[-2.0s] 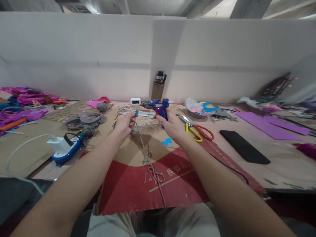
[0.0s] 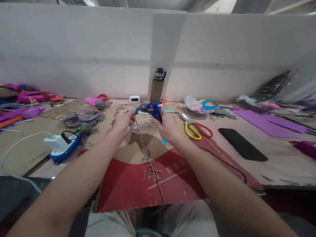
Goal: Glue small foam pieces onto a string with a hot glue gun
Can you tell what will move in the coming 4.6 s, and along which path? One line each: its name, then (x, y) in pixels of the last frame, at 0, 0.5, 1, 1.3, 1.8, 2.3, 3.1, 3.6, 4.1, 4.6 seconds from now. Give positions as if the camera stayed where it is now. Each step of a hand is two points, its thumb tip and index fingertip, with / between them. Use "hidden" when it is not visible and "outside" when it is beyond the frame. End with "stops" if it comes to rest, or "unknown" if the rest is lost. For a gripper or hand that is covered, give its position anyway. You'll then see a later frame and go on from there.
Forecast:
blue hot glue gun: (153, 109) (152, 108) (159, 117) (163, 121) hidden hidden hidden hidden hidden hidden
small round blue foam piece: (136, 111) (136, 111) (134, 110) (139, 108) (148, 111) (148, 113) (150, 115) (152, 115) (152, 119) (150, 117)
grey string: (149, 163) (149, 163) (149, 163) (150, 162) (152, 164) (153, 166) (156, 168) stops
left hand: (137, 110)/(135, 112) (137, 110)/(135, 112) (135, 108)/(133, 111) (138, 107)/(137, 108) (147, 110)/(147, 109) (149, 111)/(147, 113) (150, 113)/(150, 116) (151, 113)/(151, 116) (150, 120)/(153, 119) (149, 118)/(150, 118)

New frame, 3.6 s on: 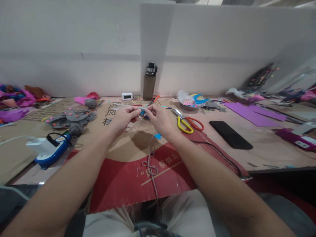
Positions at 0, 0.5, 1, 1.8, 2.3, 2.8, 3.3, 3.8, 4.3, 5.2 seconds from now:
blue hot glue gun: hidden hidden hidden (157, 119) (157, 119) (152, 112) (145, 102) (143, 104) stops
small round blue foam piece: (143, 113) (143, 116) (141, 115) (123, 103) (119, 101) (122, 104) (124, 105) stops
grey string: (149, 164) (151, 163) (151, 164) (150, 162) (141, 162) (141, 160) stops
left hand: (141, 110)/(142, 113) (141, 117)/(144, 116) (140, 115)/(141, 115) (122, 103)/(121, 103) (119, 102)/(118, 102) (123, 104)/(120, 105) (124, 105)/(121, 106) stops
right hand: (146, 109)/(146, 114) (145, 114)/(145, 117) (144, 114)/(143, 113) (133, 128)/(132, 132) (157, 110)/(159, 113) unknown

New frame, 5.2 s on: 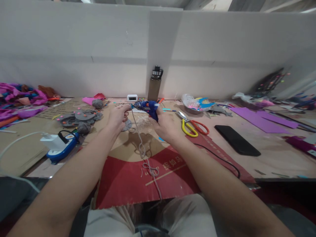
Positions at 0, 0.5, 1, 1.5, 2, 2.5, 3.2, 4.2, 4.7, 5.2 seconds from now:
blue hot glue gun: (149, 107) (151, 105) (173, 125) stops
small round blue foam piece: (132, 107) (128, 105) (136, 106) (145, 110) (145, 111) (145, 112) (151, 113) (150, 116) (148, 119) (148, 120)
grey string: (146, 160) (147, 160) (143, 161) (147, 164) (151, 165) stops
left hand: (132, 106)/(129, 108) (129, 105)/(125, 107) (134, 106)/(135, 107) (144, 110)/(146, 107) (145, 110)/(144, 109) (146, 111)/(144, 111) (147, 114)/(152, 111) (147, 116)/(149, 113) (149, 118)/(148, 120) (149, 120)/(148, 122)
right hand: (151, 118)/(149, 109) (152, 116)/(151, 108) (163, 116)/(165, 117) (146, 112)/(150, 111) (148, 112)/(149, 117) (148, 112)/(150, 117) (155, 113)/(154, 115) (153, 114)/(155, 118) (150, 118)/(151, 120) (150, 118)/(151, 121)

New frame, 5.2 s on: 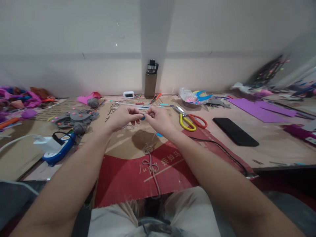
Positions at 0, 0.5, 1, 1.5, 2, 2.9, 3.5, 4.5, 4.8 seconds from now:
blue hot glue gun: (168, 121) (168, 121) (168, 121) (168, 121) (168, 121) (151, 117) (157, 110) (146, 99) (146, 99)
small round blue foam piece: (143, 117) (139, 112) (127, 104) (121, 101) (125, 101) (104, 96) (123, 98) (128, 102) (129, 103)
grey string: (150, 161) (151, 161) (158, 156) (155, 156) (154, 156) (146, 151) stops
left hand: (144, 117)/(143, 119) (139, 111)/(139, 114) (127, 104)/(127, 105) (121, 100)/(121, 100) (124, 101)/(123, 102) (103, 95)/(102, 97) (123, 100)/(121, 102) (127, 102)/(125, 105) (128, 103)/(126, 105)
right hand: (146, 115)/(147, 118) (145, 113)/(145, 113) (142, 115)/(141, 120) (135, 124)/(133, 129) (133, 134)/(129, 138) (149, 112)/(152, 119) (160, 117)/(161, 115) (148, 111)/(146, 101) (149, 112)/(147, 99)

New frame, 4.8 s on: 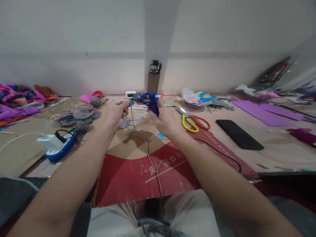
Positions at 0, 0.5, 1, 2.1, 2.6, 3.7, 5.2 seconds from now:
blue hot glue gun: (150, 99) (149, 99) (149, 100) (156, 98) (155, 116) hidden hidden
small round blue foam piece: (132, 102) (131, 101) (130, 99) (127, 99) (135, 101) (145, 106) (144, 108)
grey string: (149, 150) (148, 150) (148, 150) (148, 151) (147, 150) (152, 155) (153, 156)
left hand: (131, 102)/(129, 105) (130, 101)/(128, 104) (129, 100)/(127, 103) (128, 100)/(126, 101) (134, 102)/(136, 101) (145, 106)/(145, 106) (145, 107)/(143, 108)
right hand: (152, 112)/(150, 99) (151, 112)/(149, 99) (151, 112)/(149, 101) (155, 109)/(155, 104) (156, 108)/(159, 107) (148, 105)/(148, 110) (147, 107)/(149, 109)

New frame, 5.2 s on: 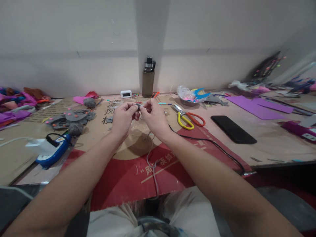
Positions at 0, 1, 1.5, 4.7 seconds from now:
small round blue foam piece: (138, 107) (141, 113) (139, 110) (113, 99)
grey string: (148, 156) (149, 158) (148, 158) (136, 155)
left hand: (138, 106)/(137, 108) (140, 113)/(142, 114) (139, 109)/(138, 111) (113, 97)/(112, 99)
right hand: (141, 106)/(143, 109) (144, 112)/(145, 114) (142, 109)/(142, 110) (154, 116)/(160, 118)

